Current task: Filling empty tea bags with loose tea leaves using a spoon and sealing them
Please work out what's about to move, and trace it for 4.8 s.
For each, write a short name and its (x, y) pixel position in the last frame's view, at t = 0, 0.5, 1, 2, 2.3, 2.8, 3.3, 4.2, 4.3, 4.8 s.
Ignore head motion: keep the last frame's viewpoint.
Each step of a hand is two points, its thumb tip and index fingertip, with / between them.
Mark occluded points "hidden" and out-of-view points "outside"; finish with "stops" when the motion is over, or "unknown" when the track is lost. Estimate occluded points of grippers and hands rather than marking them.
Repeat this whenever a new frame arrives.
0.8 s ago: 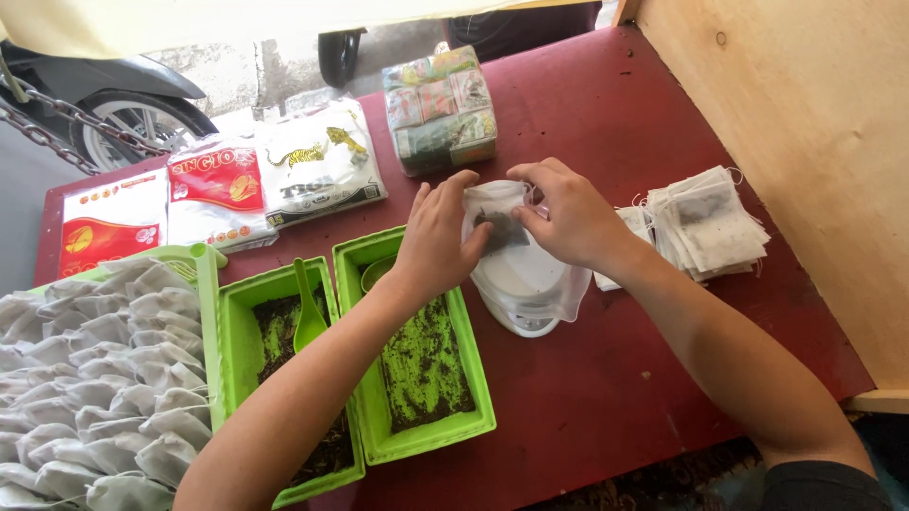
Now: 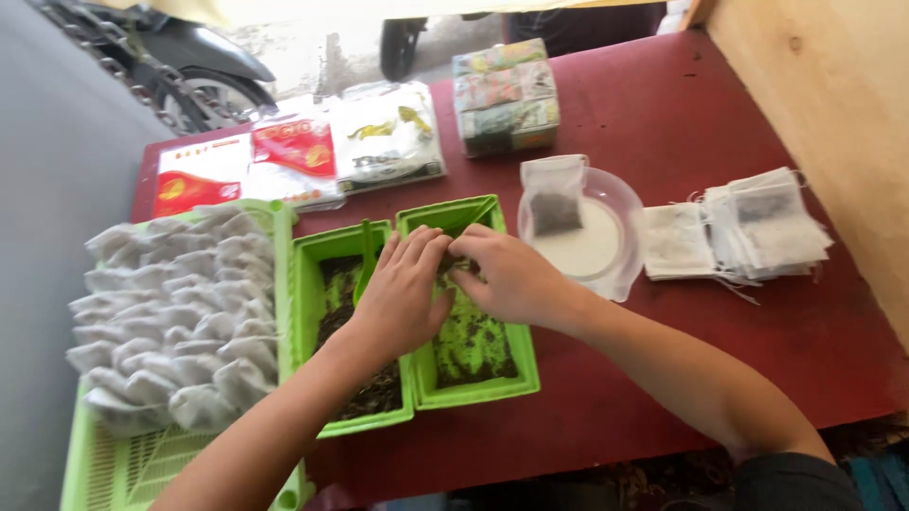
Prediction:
white drawstring tea bag filled with tea leaves: (554, 197) (554, 197) (554, 197) (554, 197) (554, 197) (554, 197) (554, 197) (572, 204) (573, 207) (474, 259)
left hand: (450, 297)/(448, 242) (421, 316)/(401, 262) (403, 305)/(401, 262) (399, 306)/(404, 259) (400, 304)/(403, 262) (401, 305)/(410, 263) (467, 304)/(465, 253) (566, 204)/(556, 194) (566, 208)/(560, 198) (467, 237)/(468, 224)
right hand: (456, 272)/(447, 264) (412, 292)/(393, 275) (412, 298)/(395, 286) (409, 299)/(399, 271) (412, 307)/(407, 277) (417, 299)/(413, 291) (450, 290)/(439, 292) (577, 185)/(577, 177) (583, 193)/(581, 182) (485, 245)/(491, 234)

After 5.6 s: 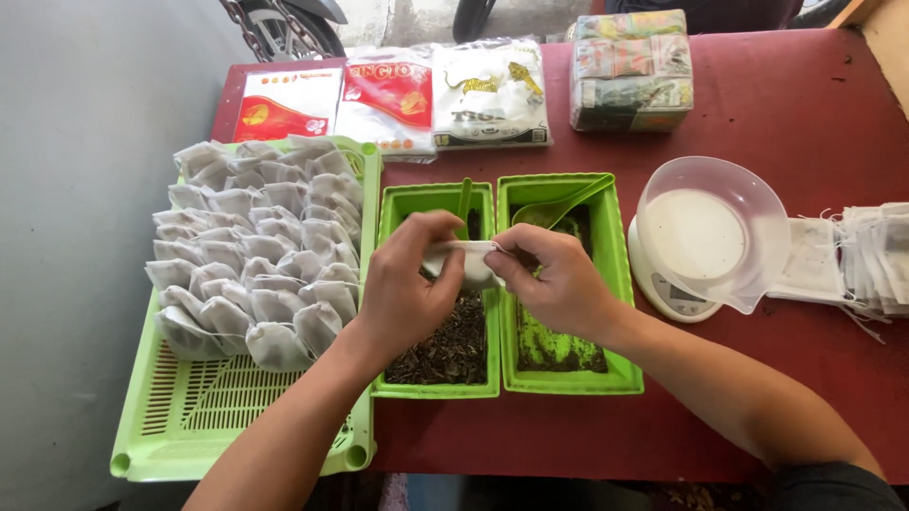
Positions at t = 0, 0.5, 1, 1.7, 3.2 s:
left hand: (454, 251)/(467, 226) (480, 247)/(480, 245) (487, 249)/(483, 250) (488, 252)/(486, 251) (490, 254)/(491, 250)
right hand: (488, 255)/(486, 263) (489, 260)/(486, 252) (493, 242)/(495, 254) (505, 238)/(509, 263) (521, 224)/(518, 235)

